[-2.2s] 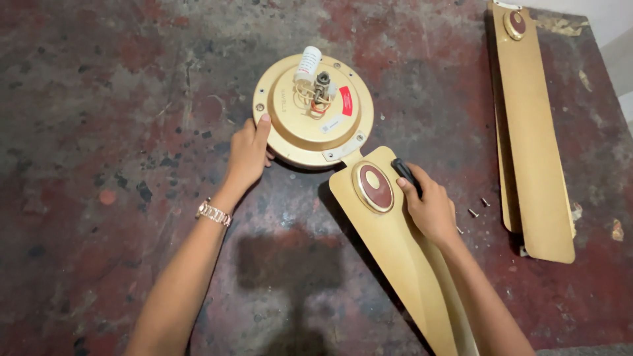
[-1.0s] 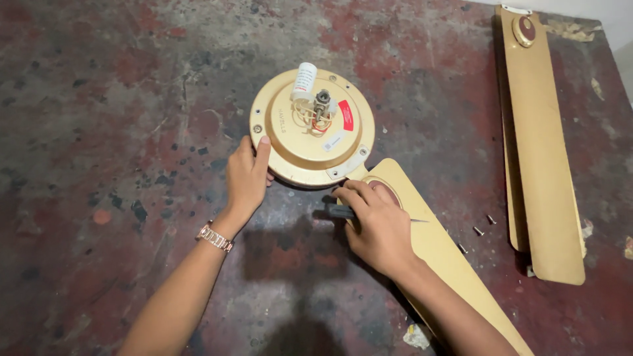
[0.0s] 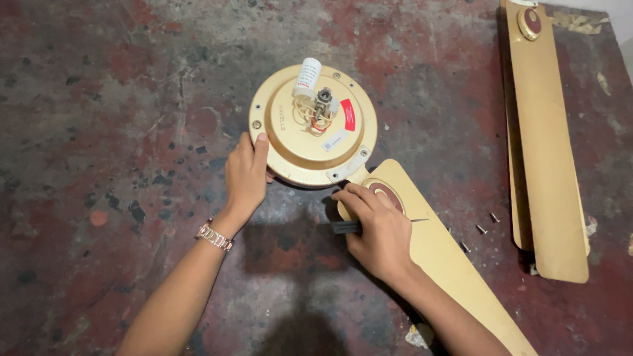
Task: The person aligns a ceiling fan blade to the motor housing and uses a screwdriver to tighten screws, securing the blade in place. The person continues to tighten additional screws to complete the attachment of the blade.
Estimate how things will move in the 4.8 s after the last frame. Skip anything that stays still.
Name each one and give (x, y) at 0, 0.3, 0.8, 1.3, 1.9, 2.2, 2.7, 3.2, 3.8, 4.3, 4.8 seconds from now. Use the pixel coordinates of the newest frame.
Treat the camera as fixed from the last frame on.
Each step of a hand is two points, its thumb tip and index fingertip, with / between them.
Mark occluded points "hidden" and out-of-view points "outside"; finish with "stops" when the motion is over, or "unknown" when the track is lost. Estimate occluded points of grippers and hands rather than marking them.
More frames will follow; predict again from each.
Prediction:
black-handled screwdriver: (360, 225) (361, 230) (460, 202) (492, 234) (405, 187) (358, 171) stops
gold fan blade: (435, 265) (436, 265) (421, 265) (421, 265) (421, 265) (428, 253) (432, 250) (432, 249) (430, 249) (429, 248) (428, 244)
left hand: (262, 134)/(264, 152) (263, 135)/(264, 154) (254, 135)/(246, 141) (251, 141)/(244, 146) (320, 176)/(321, 166) (322, 181)/(325, 171) (322, 185)/(319, 179) (322, 187)/(318, 181) (321, 184)/(317, 178) (320, 180)/(323, 165) (321, 178)/(322, 159)
right hand: (355, 225)/(339, 195) (345, 227)/(335, 193) (445, 201)/(451, 185) (479, 231)/(494, 222) (387, 185)/(394, 175) (338, 170)/(346, 157) (349, 178)/(348, 166) (347, 176)/(346, 167) (344, 174)/(345, 165) (350, 175)/(344, 165) (347, 174)/(336, 157)

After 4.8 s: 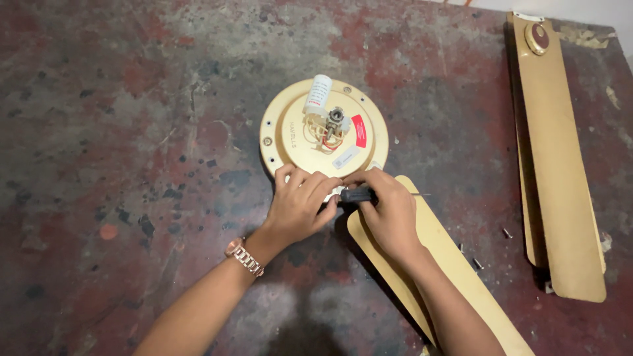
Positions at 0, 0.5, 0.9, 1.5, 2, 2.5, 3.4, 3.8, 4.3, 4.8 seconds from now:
gold fan blade: (443, 269) (436, 260) (436, 254) (430, 245) (435, 243) (434, 252) (435, 256) (437, 255) (438, 256) (434, 251)
left hand: (335, 199)/(337, 181) (335, 201)/(345, 182) (335, 202)/(344, 184) (331, 204)/(338, 187) (331, 203)/(339, 182) (334, 206)/(339, 185) (335, 209)/(335, 198) (336, 208)/(332, 200) (334, 210)/(336, 196) (334, 204)/(338, 189)

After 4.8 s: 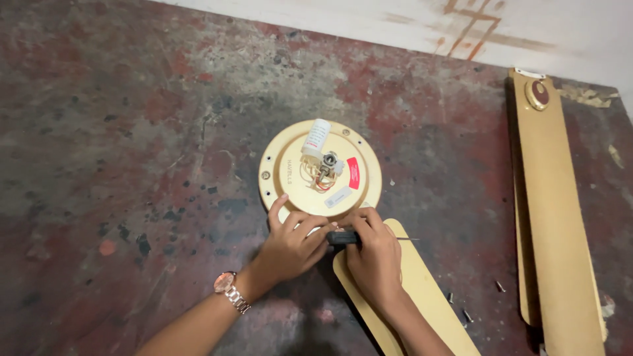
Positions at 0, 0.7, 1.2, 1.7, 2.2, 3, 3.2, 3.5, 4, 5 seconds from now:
black-handled screwdriver: (355, 237) (369, 223) (379, 215) (410, 214) (390, 216) (389, 221) (393, 220) (396, 225) (392, 228) (399, 241)
gold fan blade: (419, 300) (419, 311) (397, 328) (400, 313) (400, 307) (398, 313) (398, 313) (398, 313) (398, 318) (395, 327)
round gold fan motor housing: (319, 177) (316, 185) (309, 196) (321, 181) (320, 179) (319, 183) (318, 182) (317, 183) (311, 191) (311, 191)
left hand: (325, 242)/(329, 228) (324, 234)/(329, 216) (350, 218)/(341, 193) (329, 240)/(335, 228) (332, 243)/(335, 236) (331, 245)/(338, 227) (324, 244)/(336, 227) (326, 246)/(336, 228) (342, 225)/(352, 201) (408, 279)/(401, 239)
right hand: (351, 238)/(344, 225) (363, 228)/(364, 203) (373, 218)/(378, 190) (415, 218)/(429, 193) (395, 221)/(406, 196) (389, 230)/(405, 198) (396, 229)/(409, 197) (402, 234)/(421, 203) (394, 241)/(407, 207) (381, 244)/(378, 224)

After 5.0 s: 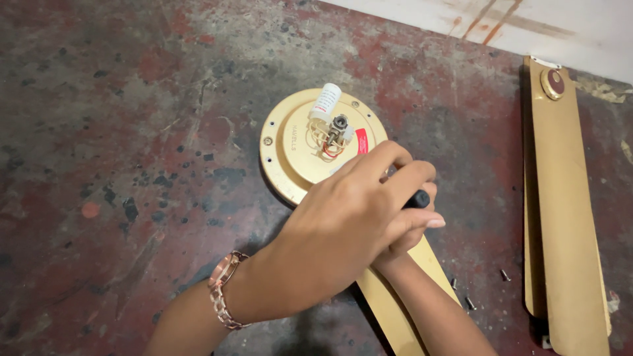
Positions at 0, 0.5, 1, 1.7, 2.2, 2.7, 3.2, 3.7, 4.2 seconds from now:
black-handled screwdriver: (416, 199) (414, 201) (412, 203) (404, 191) (400, 190) (397, 185) (393, 180) (398, 181) (402, 183)
left hand: (432, 227)/(424, 187) (427, 230)/(415, 203) (414, 226)/(405, 207) (390, 209)/(399, 189) (388, 204)/(402, 189) (372, 224)/(407, 183) (396, 194)/(402, 153) (396, 217)/(426, 173) (396, 195)/(410, 170)
right hand: (394, 206)/(389, 189) (392, 204)/(375, 189) (406, 218)/(377, 191) (373, 192)/(370, 192) (365, 194)/(383, 185) (370, 195)/(375, 181) (380, 186)/(381, 181) (363, 195)/(391, 178) (390, 191)/(386, 168)

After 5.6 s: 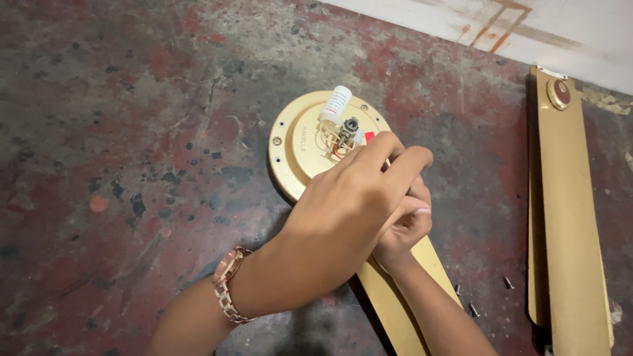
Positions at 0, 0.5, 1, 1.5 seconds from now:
left hand: (402, 207)/(420, 170) (395, 215)/(432, 182) (402, 203)/(428, 146) (397, 211)/(425, 180)
right hand: (376, 193)/(387, 172) (369, 196)/(381, 185) (383, 193)/(387, 179) (370, 201)/(387, 182)

